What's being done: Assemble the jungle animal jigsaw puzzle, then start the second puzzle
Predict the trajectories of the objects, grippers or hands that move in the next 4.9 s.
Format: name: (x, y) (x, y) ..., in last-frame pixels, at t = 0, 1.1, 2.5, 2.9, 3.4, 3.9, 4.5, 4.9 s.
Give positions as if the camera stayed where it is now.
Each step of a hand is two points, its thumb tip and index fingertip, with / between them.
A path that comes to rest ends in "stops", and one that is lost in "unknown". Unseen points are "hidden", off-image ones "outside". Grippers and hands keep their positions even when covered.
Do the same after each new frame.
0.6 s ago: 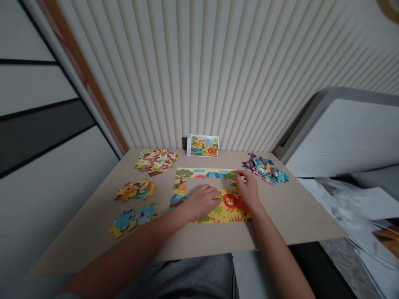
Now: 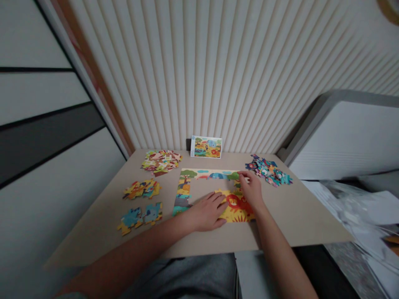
orange giraffe puzzle piece: (135, 190) (135, 190) (135, 192) (183, 184) (195, 179) (193, 185) stops
left hand: (226, 221)/(229, 204) (137, 225)/(134, 209) (137, 197)/(136, 184) (179, 195)/(184, 176) (189, 187)/(194, 175) (185, 190)/(191, 186) stops
right hand: (241, 175)/(238, 174) (241, 176)/(239, 174) (237, 177)/(235, 175) (221, 182)/(219, 182) (197, 179)/(198, 174) (200, 183)/(200, 178) stops

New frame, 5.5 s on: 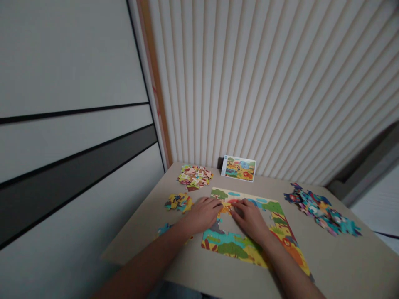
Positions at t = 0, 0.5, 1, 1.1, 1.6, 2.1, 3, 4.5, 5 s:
yellow and red patterned puzzle piece: (181, 201) (181, 201) (181, 201) (181, 201) (181, 200) (183, 198) (231, 206) (238, 212) (238, 212)
left hand: (217, 215)/(226, 210) (218, 217)/(224, 212) (172, 212)/(178, 193) (171, 213)/(177, 195) (177, 206)/(176, 193) (186, 203)/(187, 191) unknown
right hand: (234, 212)/(231, 206) (236, 212)/(234, 207) (255, 202)/(252, 201) (255, 202)/(253, 201) (254, 202)/(252, 202) (254, 202)/(252, 202) (242, 206)/(236, 205) (242, 205)/(242, 204) (244, 213)/(242, 205)

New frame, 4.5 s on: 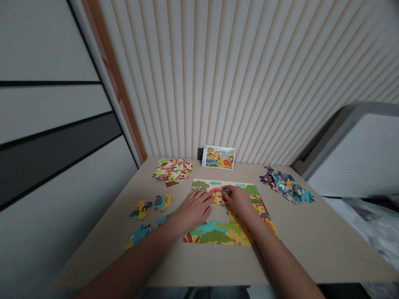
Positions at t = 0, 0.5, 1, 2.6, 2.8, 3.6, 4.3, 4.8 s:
yellow and dark blue puzzle piece: (141, 210) (141, 210) (141, 210) (145, 205) (159, 201) (221, 200) (225, 204) (223, 207)
left hand: (212, 208)/(218, 200) (211, 208)/(217, 199) (210, 208)/(214, 201) (151, 207)/(151, 201) (162, 200)/(159, 197) unknown
right hand: (223, 192)/(223, 191) (225, 199)/(223, 192) (226, 198)/(225, 194) (236, 186)/(233, 190) (235, 185)/(232, 189) (225, 197)/(227, 205) (228, 204)/(228, 204) (228, 208)/(229, 207)

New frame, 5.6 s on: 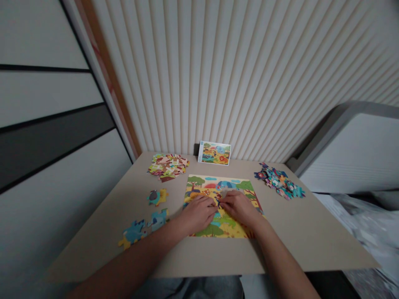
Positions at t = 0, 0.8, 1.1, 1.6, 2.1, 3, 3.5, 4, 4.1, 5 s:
gray, teal and yellow hippo puzzle piece: (158, 197) (158, 197) (158, 197) (158, 197) (158, 197) (158, 197) (169, 193) (205, 204) (203, 205) (201, 208)
blue elephant body puzzle piece: (133, 233) (133, 233) (133, 233) (135, 233) (166, 215) (179, 236) stops
left hand: (215, 213)/(219, 212) (183, 220)/(189, 212) (122, 246)/(128, 224) (132, 243)/(138, 221) (160, 226)/(166, 207) (157, 203)/(160, 191) (171, 188)/(171, 185) (205, 205)/(205, 194) (198, 201)/(201, 193) (197, 212)/(201, 199)
right hand: (221, 204)/(220, 206) (224, 200)/(220, 200) (225, 198)/(220, 199) (227, 196)/(224, 197) (233, 189)/(231, 191) (230, 192)/(228, 194) (223, 193)/(219, 195) (212, 201)/(209, 200) (212, 201)/(210, 203) (208, 201)/(206, 200)

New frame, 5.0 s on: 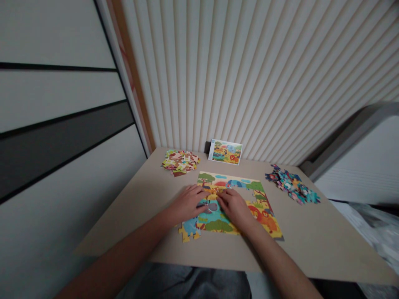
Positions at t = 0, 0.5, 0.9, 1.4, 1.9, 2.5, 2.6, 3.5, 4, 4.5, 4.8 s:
blue elephant body puzzle piece: (190, 228) (190, 228) (190, 228) (195, 227) (223, 191) (256, 183) (258, 187) (248, 190) (240, 191) (237, 190) (236, 190)
left hand: (208, 207)/(212, 196) (208, 207)/(209, 201) (190, 185)/(199, 181) (189, 181)/(194, 178) (200, 195)/(205, 193) (205, 206)/(209, 200) stops
right hand: (219, 198)/(216, 197) (218, 204)/(215, 201) (207, 220)/(204, 208) (201, 230)/(203, 222) (227, 192)/(228, 194) (262, 183)/(262, 184) (263, 186)/(263, 188) (253, 190)/(252, 191) (244, 190)/(244, 193) (241, 194)/(239, 189) (237, 197)/(234, 192)

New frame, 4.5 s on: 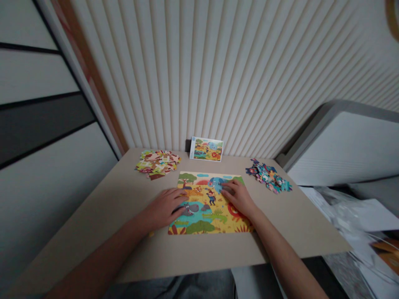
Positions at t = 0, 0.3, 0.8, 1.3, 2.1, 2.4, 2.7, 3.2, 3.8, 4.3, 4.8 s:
blue elephant head puzzle piece: hidden hidden hidden hidden (157, 217) (195, 194) (225, 189) (228, 189) (230, 190) stops
left hand: (185, 208)/(190, 201) (185, 208)/(190, 201) (186, 209)/(190, 202) (180, 207)/(185, 200) (150, 226)/(157, 198) (192, 202)/(196, 180) (224, 197)/(227, 180) (227, 197)/(228, 183) (228, 195)/(228, 192) (232, 203)/(239, 197) (234, 205)/(239, 197)
right hand: (223, 191)/(221, 186) (219, 195)/(216, 189) (220, 195)/(216, 191) (236, 185)/(232, 186) (251, 181)/(248, 181) (254, 180)/(250, 181) (254, 180)/(249, 182) (255, 179)/(250, 181) (258, 179)/(252, 180) (257, 179)/(252, 180) (250, 181)/(245, 183)

